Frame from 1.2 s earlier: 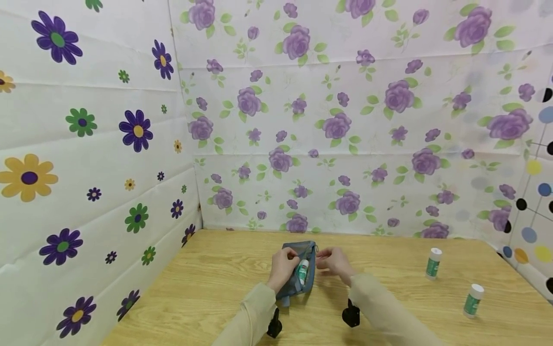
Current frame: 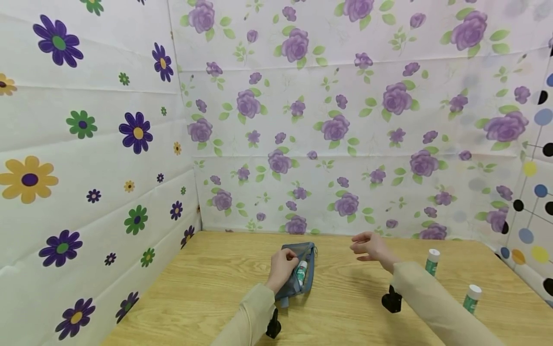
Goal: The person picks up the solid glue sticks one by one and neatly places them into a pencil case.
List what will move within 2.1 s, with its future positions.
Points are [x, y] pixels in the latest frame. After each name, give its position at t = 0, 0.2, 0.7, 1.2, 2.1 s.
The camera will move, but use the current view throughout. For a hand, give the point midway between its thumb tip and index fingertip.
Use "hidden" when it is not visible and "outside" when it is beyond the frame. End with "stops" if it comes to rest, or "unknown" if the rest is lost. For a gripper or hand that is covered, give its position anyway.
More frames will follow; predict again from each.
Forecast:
right hand: [346, 242] [353, 239] [369, 234] [391, 229] [435, 231]

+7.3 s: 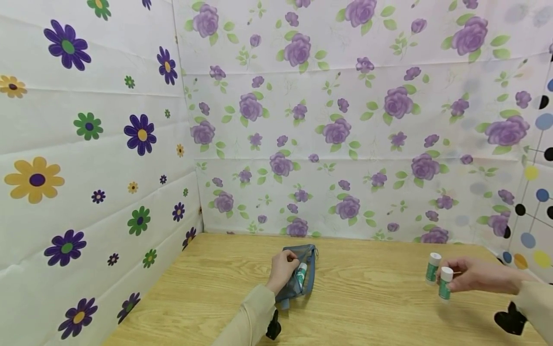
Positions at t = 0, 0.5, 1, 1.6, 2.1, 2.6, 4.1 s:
green and white glue stick: hidden [429, 279] [414, 276] [401, 272] [391, 269] [382, 267] [358, 265]

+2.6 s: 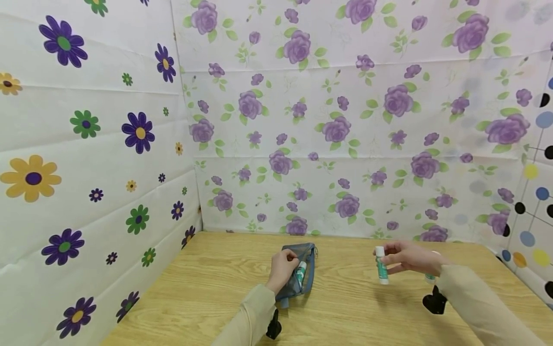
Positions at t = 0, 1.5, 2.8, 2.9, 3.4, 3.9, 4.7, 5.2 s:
green and white glue stick: [381, 265] [357, 264] [329, 267] [327, 267] [320, 268] [313, 271] [310, 274] [308, 275]
right hand: [372, 254] [349, 254] [323, 257] [321, 256] [314, 258] [311, 260] [305, 265] [304, 267]

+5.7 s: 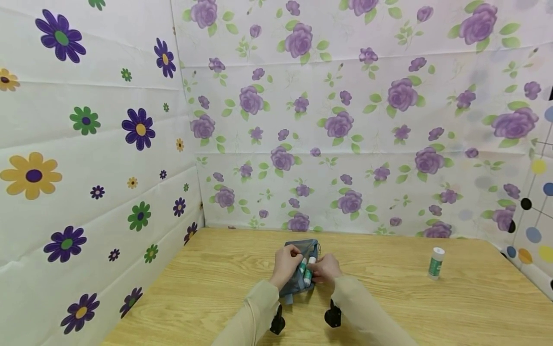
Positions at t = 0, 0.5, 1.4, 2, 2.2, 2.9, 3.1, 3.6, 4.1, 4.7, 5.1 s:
right hand: [305, 264] [305, 263] [322, 252] [341, 249] [349, 248] [361, 250] [367, 248] [385, 243] [404, 238] [425, 234] [438, 236]

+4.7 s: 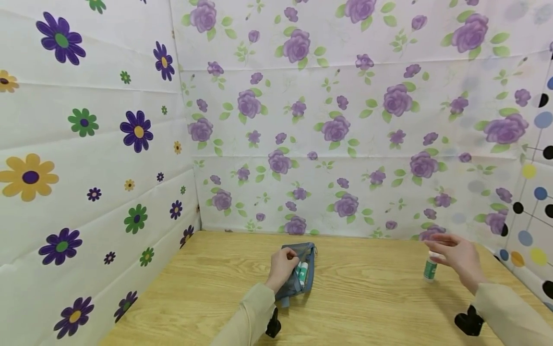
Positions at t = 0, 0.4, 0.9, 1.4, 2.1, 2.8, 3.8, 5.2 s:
green and white glue stick: [430, 266] [430, 266] [430, 266] [430, 266] [431, 265] [430, 265] [424, 260] [393, 253]
right hand: [421, 236] [433, 238] [437, 241] [430, 247] [425, 254] [424, 257] [415, 250] [385, 246]

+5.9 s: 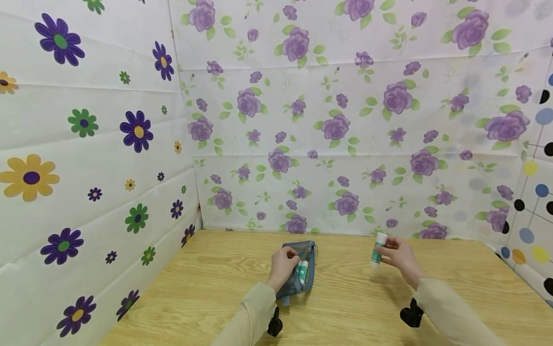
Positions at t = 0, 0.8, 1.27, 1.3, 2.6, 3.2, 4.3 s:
green and white glue stick: [378, 250] [366, 250] [356, 251] [355, 252] [327, 261] [320, 264] [312, 269]
right hand: [372, 241] [360, 240] [352, 242] [351, 242] [323, 250] [316, 254] [308, 259]

